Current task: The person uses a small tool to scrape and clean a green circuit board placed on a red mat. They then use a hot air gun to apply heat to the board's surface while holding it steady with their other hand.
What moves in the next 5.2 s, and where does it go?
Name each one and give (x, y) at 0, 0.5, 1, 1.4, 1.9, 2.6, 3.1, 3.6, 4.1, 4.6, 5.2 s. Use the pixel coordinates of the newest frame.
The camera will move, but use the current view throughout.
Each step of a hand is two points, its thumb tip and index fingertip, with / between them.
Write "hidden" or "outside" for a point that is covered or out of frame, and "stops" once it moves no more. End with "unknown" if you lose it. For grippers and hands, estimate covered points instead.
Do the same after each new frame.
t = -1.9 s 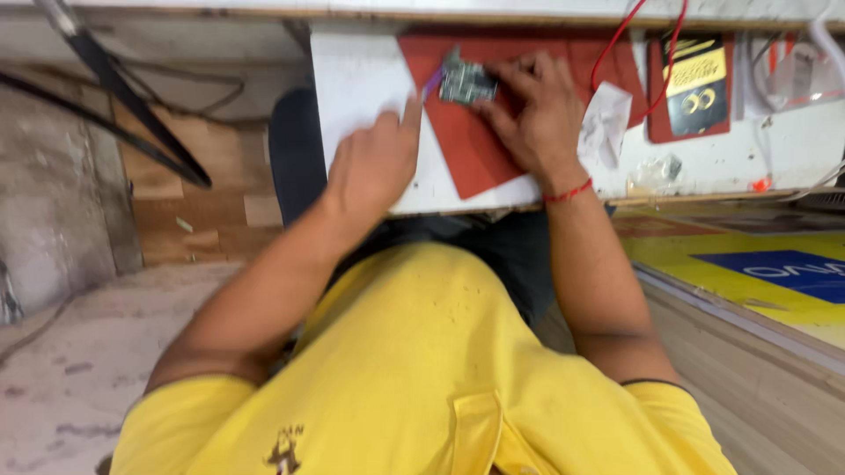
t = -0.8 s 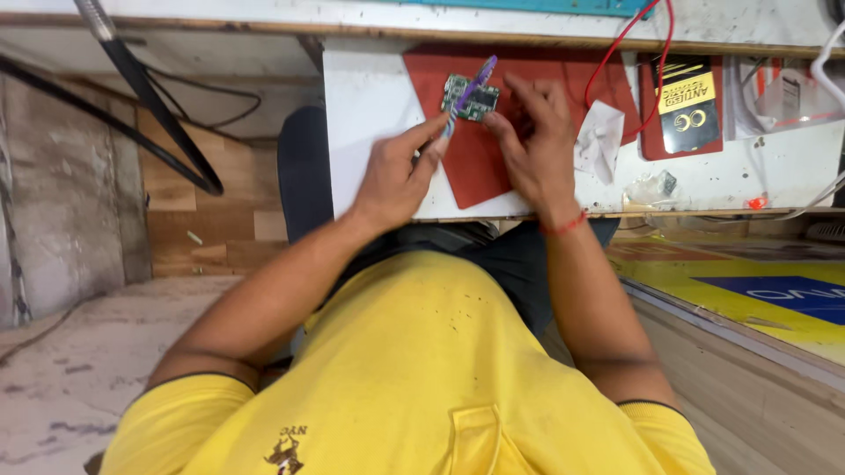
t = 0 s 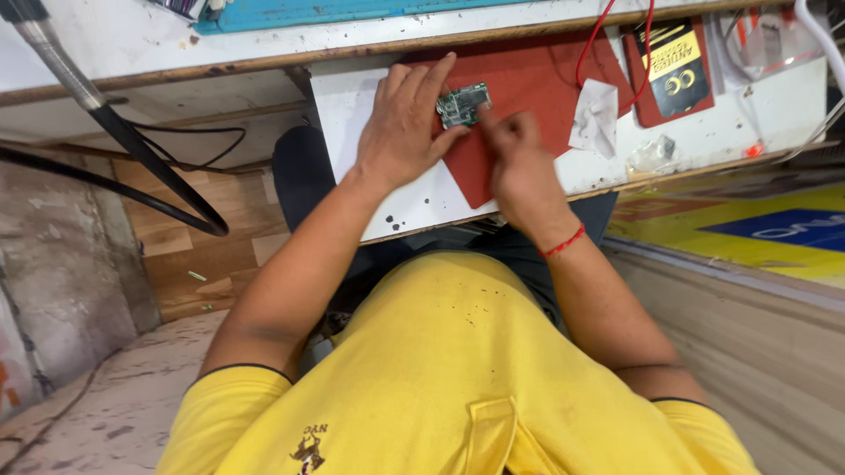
purple and teal toothbrush: (488, 127) (473, 147) (486, 144) (483, 153) (480, 153) (483, 130) (506, 116) (473, 133) (488, 140) (484, 141) (506, 116)
left hand: (458, 133)/(452, 51) (460, 153)/(455, 74) (468, 152)/(447, 115) (463, 148)/(447, 109) (458, 155)/(442, 79) (453, 150)/(427, 128) (455, 148)/(428, 121) (458, 148)/(440, 84) (455, 144)/(437, 110) (460, 145)/(438, 116) (460, 146)/(436, 118)
right hand: (503, 157)/(478, 108) (503, 162)/(474, 122) (511, 161)/(482, 118) (501, 164)/(478, 129) (501, 165)/(473, 126) (499, 148)/(475, 107) (503, 144)/(477, 109) (496, 158)/(465, 121) (505, 158)/(475, 117) (509, 154)/(480, 110) (520, 147)/(491, 100)

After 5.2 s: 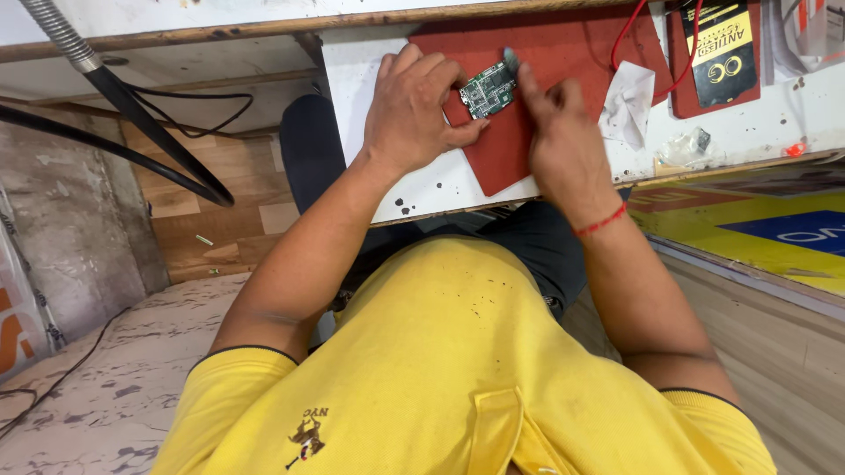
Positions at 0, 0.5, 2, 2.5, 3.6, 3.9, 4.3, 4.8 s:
purple and teal toothbrush: (532, 95) (514, 105) (520, 96) (503, 118) (515, 113) (493, 134) (498, 114) (513, 106)
left hand: (479, 125)/(457, 94) (476, 122)/(457, 83) (481, 125)/(459, 92) (474, 126)/(455, 91) (470, 112)/(455, 70) (472, 125)/(455, 85) (470, 121)/(457, 84) (471, 114)/(457, 76)
right hand: (543, 130)/(517, 77) (532, 130)/(496, 88) (531, 119)/(503, 74) (529, 133)/(499, 84) (532, 130)/(504, 82) (520, 150)/(495, 104) (512, 140)/(493, 88) (525, 131)/(501, 79)

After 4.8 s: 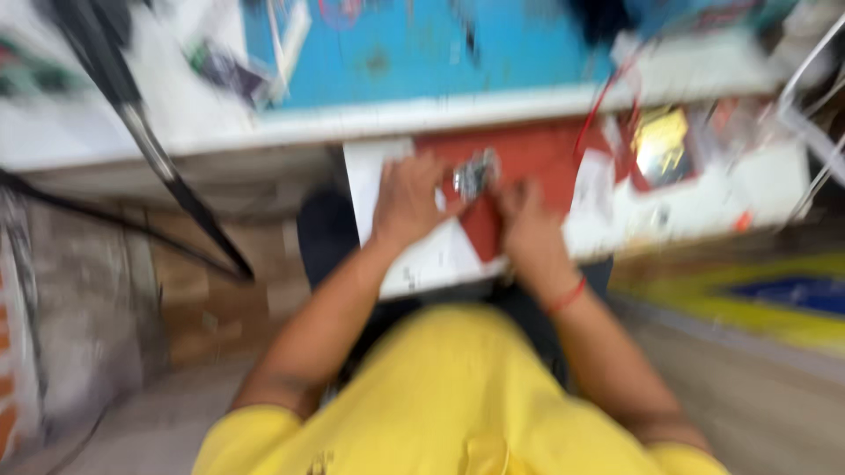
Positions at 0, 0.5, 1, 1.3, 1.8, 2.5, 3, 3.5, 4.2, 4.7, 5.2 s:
purple and teal toothbrush: (499, 195) (486, 181) (484, 187) (494, 180) outside (514, 175) (506, 185) (488, 199) (498, 198) (495, 194) (495, 206)
left hand: (464, 202)/(451, 172) (464, 188)/(448, 165) (459, 189)/(445, 164) (459, 189)/(444, 166) (460, 199)/(442, 176) (465, 199)/(447, 175) (468, 199)/(448, 176) (468, 198)/(450, 169) (471, 193)/(456, 161) (471, 189)/(457, 156) (464, 195)/(448, 162)
right hand: (511, 215)/(488, 174) (507, 197)/(481, 160) (492, 200)/(471, 165) (509, 193)/(489, 168) outside (516, 205)/(486, 174) (516, 207)/(490, 174) (516, 206)/(489, 176) (518, 208)/(496, 173) (525, 202)/(493, 172) (514, 216)/(487, 181)

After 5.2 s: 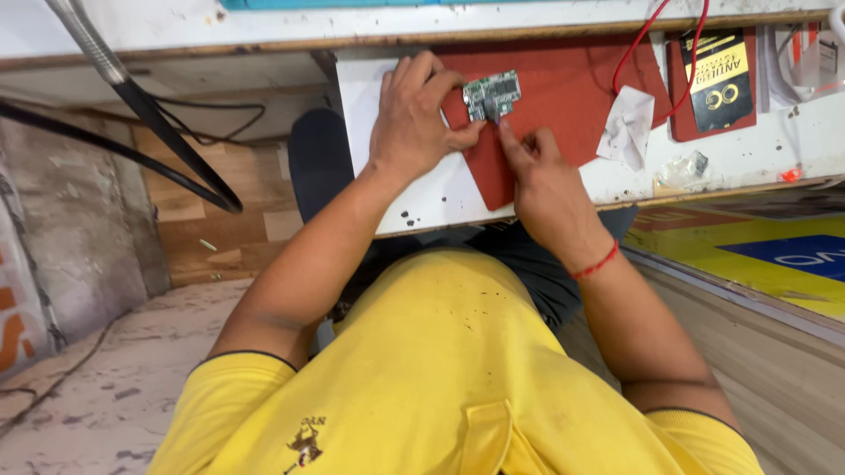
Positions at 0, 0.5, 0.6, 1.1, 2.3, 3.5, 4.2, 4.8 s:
purple and teal toothbrush: (510, 141) (496, 133) (525, 108) (535, 108) (524, 110) (499, 108) (487, 116) (490, 136)
left hand: (475, 127)/(460, 86) (468, 127)/(456, 86) (470, 127)/(457, 86) (471, 126)/(458, 88) (472, 127)/(456, 91) (474, 126)/(459, 72) (472, 126)/(458, 73) (465, 133)/(449, 100)
right hand: (529, 154)/(504, 111) (526, 141)/(495, 103) (524, 140)/(496, 98) (528, 142)/(505, 97) (529, 140)/(500, 97) (515, 145)/(490, 102) (511, 144)/(483, 98) (516, 150)/(496, 101)

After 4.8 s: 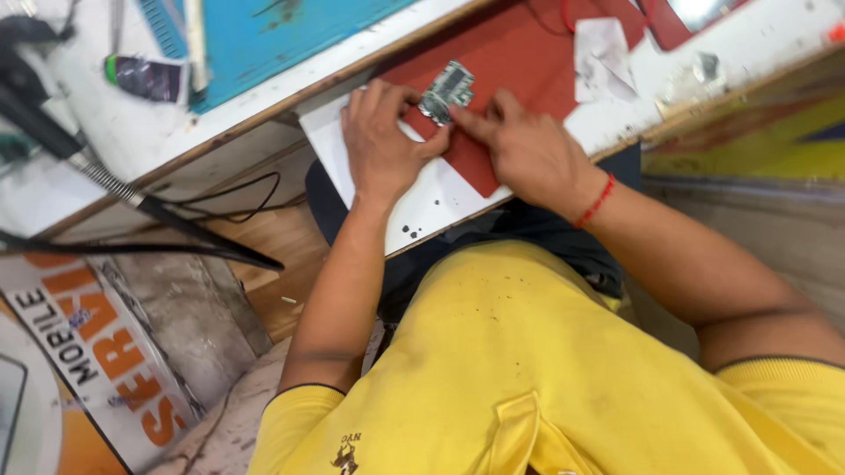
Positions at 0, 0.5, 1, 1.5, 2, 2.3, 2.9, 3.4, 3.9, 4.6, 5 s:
purple and teal toothbrush: (471, 123) (476, 98) (499, 77) (494, 94) (464, 119) (484, 112) (503, 89) (493, 79) (499, 100) (538, 50) (551, 55)
green circuit board: (446, 92) (447, 93) (449, 93) (447, 95) (450, 88) (450, 86) (453, 96) (447, 98) (448, 92) (445, 84) (428, 81)
black hot air gun: (24, 112) (24, 112) (24, 112) (24, 112) (24, 112) (24, 112) hidden hidden hidden hidden (74, 166)
left hand: (447, 129)/(419, 106) (449, 130)/(418, 110) (453, 130)/(422, 106) (457, 127)/(423, 107) (452, 125)/(423, 104) (459, 119)/(426, 97) (466, 128)/(434, 100) (458, 131)/(422, 92) (462, 126)/(428, 96) (460, 112)/(424, 76) (116, 105)/(54, 118)
right hand: (503, 126)/(465, 87) (496, 116)/(460, 80) (511, 116)/(469, 83) (517, 119)/(480, 78) (501, 120)/(458, 89) (520, 106)/(477, 80) (525, 119)/(477, 93) (519, 111)/(467, 92) (525, 114)/(477, 86) (554, 78)/(526, 33) (567, 75)/(560, 40)

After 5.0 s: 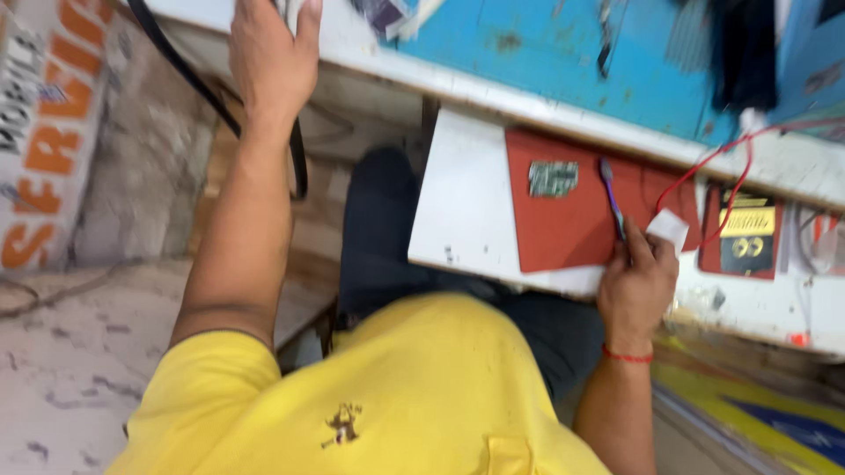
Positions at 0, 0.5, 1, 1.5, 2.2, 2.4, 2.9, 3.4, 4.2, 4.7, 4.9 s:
purple and teal toothbrush: (619, 222) (654, 212) stops
black hot air gun: (283, 11) (510, 137) (491, 218) (461, 181) (466, 175) (472, 175) (475, 176) (472, 177) (475, 188) (469, 180) (466, 178)
left hand: outside (447, 161)/(459, 124) (503, 271)/(497, 212) (473, 172)/(482, 169) (481, 180)/(485, 165) (487, 175)/(489, 158) (499, 188)/(499, 167) (497, 172)/(498, 154) (480, 191)/(482, 173) (476, 178)/(476, 164) (475, 168)/(474, 158)
right hand: (617, 243)/(629, 217) (550, 224)/(594, 188) (499, 223)/(516, 198) (593, 186)/(580, 162) (567, 218)/(576, 170) (565, 213)/(575, 165) (563, 211)/(578, 171) (565, 201)/(574, 170) (556, 207)/(556, 175) (557, 200)/(560, 173) (556, 198)/(560, 172)

